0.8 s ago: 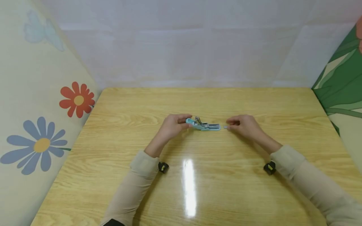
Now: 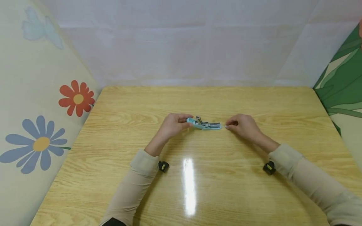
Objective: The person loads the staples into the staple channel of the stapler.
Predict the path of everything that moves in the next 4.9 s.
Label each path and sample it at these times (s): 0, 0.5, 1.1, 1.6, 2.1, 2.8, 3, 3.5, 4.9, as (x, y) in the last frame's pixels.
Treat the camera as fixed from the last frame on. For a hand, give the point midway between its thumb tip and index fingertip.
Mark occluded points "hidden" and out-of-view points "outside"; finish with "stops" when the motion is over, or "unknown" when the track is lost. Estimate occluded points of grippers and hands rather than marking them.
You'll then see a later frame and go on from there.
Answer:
small strip of silver staples: (225, 126) (228, 118) (222, 111) (215, 117) (216, 121) (215, 123) (215, 123) (215, 125) hidden
right hand: (214, 126) (216, 116) (210, 110) (203, 117) (205, 120) (204, 122) (203, 122) (204, 125) (206, 126)

